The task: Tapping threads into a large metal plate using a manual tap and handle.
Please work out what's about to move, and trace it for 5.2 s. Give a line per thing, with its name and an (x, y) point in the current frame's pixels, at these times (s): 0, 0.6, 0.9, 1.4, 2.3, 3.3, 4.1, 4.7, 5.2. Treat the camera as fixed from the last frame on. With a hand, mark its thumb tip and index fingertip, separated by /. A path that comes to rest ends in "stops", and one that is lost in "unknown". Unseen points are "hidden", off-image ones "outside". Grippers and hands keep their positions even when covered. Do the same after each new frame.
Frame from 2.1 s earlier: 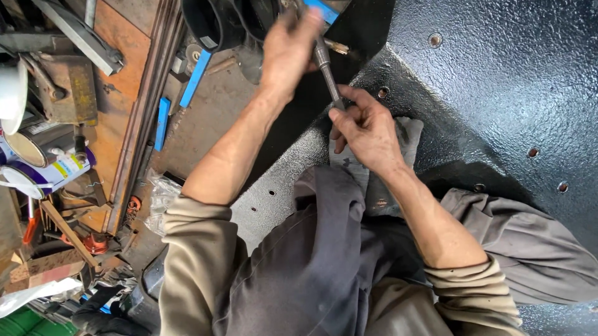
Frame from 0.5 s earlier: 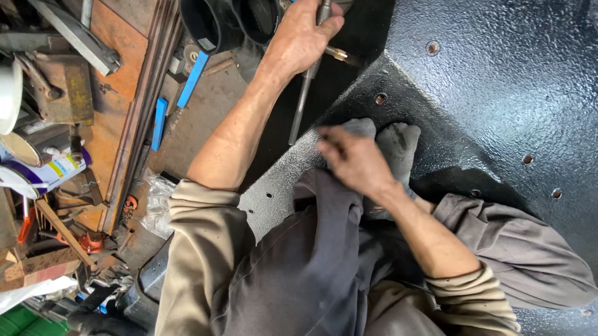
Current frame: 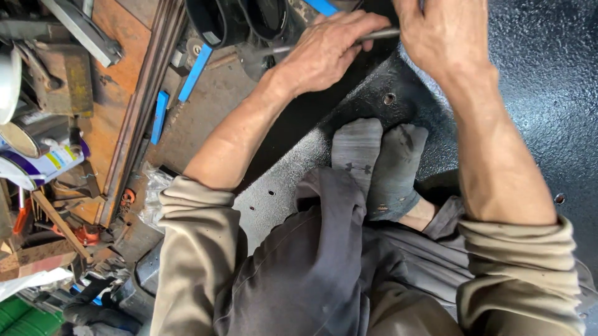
steel tap wrench with gold tap: (341, 40) (320, 40) (309, 39) (311, 39) (316, 39) (309, 50) (305, 34) (315, 41) (277, 38)
left hand: (356, 50)/(383, 21) outside/(364, 1) (331, 136)/(314, 124) unknown

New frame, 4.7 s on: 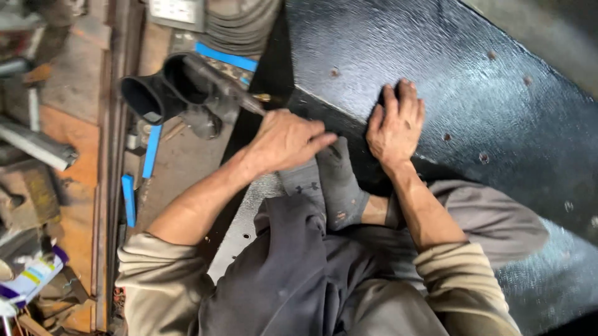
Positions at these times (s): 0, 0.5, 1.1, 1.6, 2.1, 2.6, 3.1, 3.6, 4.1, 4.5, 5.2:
steel tap wrench with gold tap: (245, 99) (225, 96) (237, 90) (255, 82) (247, 85) (243, 89) (264, 91) (241, 87) (254, 80) (235, 95) (234, 87)
left hand: (337, 141)/(313, 142) (185, 52)/(192, 70) (313, 21)/(305, 10) (295, 105)/(256, 67) (244, 86)/(232, 74) (266, 44)/(258, 28) (281, 102)/(264, 68) (235, 70)/(232, 52) (275, 77)/(267, 49) (249, 45)/(236, 53) (207, 64)/(226, 70)
right hand: (378, 108)/(388, 86) (378, 106)/(391, 81) (382, 100)/(396, 76) (386, 97)/(402, 73) (386, 100)/(400, 76) (387, 101)/(402, 78) (386, 100)/(407, 71) (389, 97)/(409, 76) (384, 97)/(404, 80) (391, 100)/(408, 83) (393, 101)/(413, 86)

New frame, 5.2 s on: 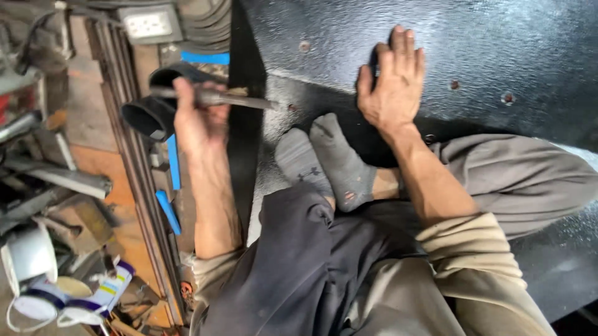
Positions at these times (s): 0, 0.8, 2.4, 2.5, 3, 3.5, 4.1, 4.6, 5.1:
steel tap wrench with gold tap: (207, 97) (263, 105) (272, 129) (274, 131) (259, 122) (245, 91) (243, 90) (260, 77) (262, 101)
left hand: (176, 82)/(196, 83) (281, 97)/(277, 91) (288, 118)/(274, 116) (288, 119)/(276, 119) (261, 129)/(263, 112) (236, 95)/(197, 80) (252, 103)/(259, 87) (243, 132)/(236, 131) (348, 3)/(341, 7)

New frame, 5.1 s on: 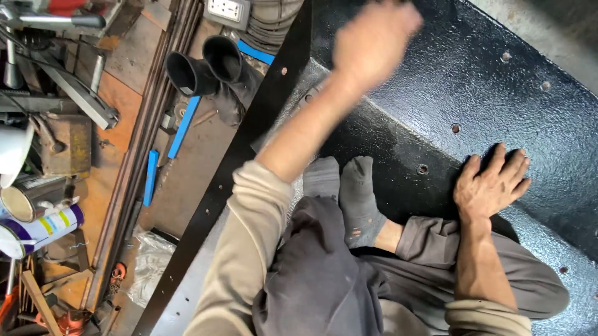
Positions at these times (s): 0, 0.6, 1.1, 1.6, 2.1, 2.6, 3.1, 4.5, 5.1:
steel tap wrench with gold tap: (306, 101) (309, 95) (312, 98) (311, 101) (310, 108) (310, 157) (308, 125) (313, 84) (315, 88)
left hand: (426, 52)/(416, 52) (250, 79)/(262, 76) (329, 164)/(334, 152) (339, 23)/(344, 23) (285, 159)/(284, 142) (329, 196)/(336, 196) (278, 169)/(283, 173) (274, 20)/(271, 26) (336, 56)/(318, 57)
right hand: (474, 156)/(504, 143) (480, 155)/(509, 143) (481, 158)/(508, 147) (483, 156)/(511, 144) (487, 158)/(513, 147) (481, 200)/(507, 189) (482, 179)/(512, 164) (494, 157)/(520, 145) (496, 162)/(522, 146)

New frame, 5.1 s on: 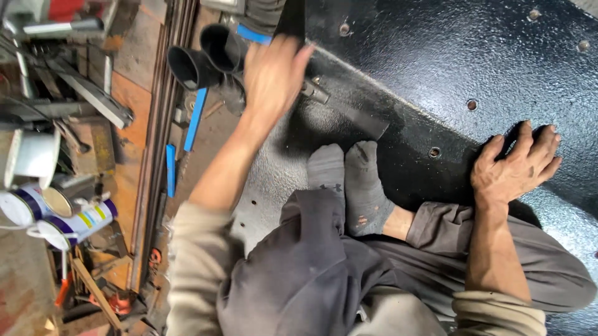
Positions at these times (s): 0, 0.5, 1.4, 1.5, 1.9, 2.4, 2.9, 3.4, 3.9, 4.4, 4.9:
steel tap wrench with gold tap: (301, 86) (301, 84) (299, 86) (296, 80) (310, 82) (311, 81) (312, 84) (306, 80) (308, 91) (315, 114) (436, 118)
left hand: (316, 52)/(301, 55) (301, 92)/(298, 103) (305, 97)/(296, 53) (305, 90)/(279, 57) (309, 98)/(301, 59) (313, 91)/(297, 68) (315, 73)/(321, 75) (309, 93)/(313, 96) (316, 87)/(289, 77) (326, 131)/(325, 108) (422, 140)/(426, 101)
right hand: (499, 143)/(526, 124) (499, 139)/(524, 122) (503, 131)/(532, 116) (501, 134)/(529, 118) (512, 128)/(541, 114) (512, 128)/(541, 114) (513, 132)/(543, 113) (511, 140)/(538, 121) (511, 141)/(538, 122) (511, 144)/(539, 124) (442, 138)/(447, 124)

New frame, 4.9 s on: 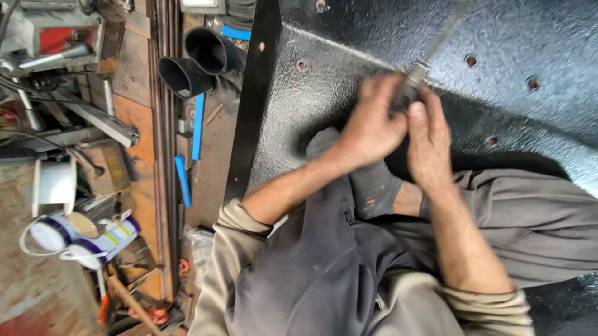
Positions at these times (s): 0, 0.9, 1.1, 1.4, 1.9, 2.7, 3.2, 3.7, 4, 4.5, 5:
steel tap wrench with gold tap: (409, 86) (525, 50) (521, 51) (525, 47) (522, 50) (509, 75) (523, 53) (510, 61) (511, 71) (521, 80) (524, 63)
left hand: (401, 112)/(396, 71) (355, 124)/(355, 105) (355, 127)/(354, 110) (355, 126)/(355, 111) (353, 124)/(354, 111) (355, 131)/(356, 118) (523, 144)/(527, 137) (527, 146)/(535, 152) (515, 152)/(523, 157) (439, 108)/(457, 117) (506, 152)/(513, 146)
right hand: (417, 105)/(422, 90) (489, 52)/(499, 54) (484, 65)/(499, 57) (485, 66)/(503, 56) (491, 70)/(499, 64) (478, 85)/(488, 83) (476, 51)/(508, 44) (521, 49)/(516, 12) (512, 67)/(487, 63) (529, 87)/(515, 86) (483, 72)/(503, 69)

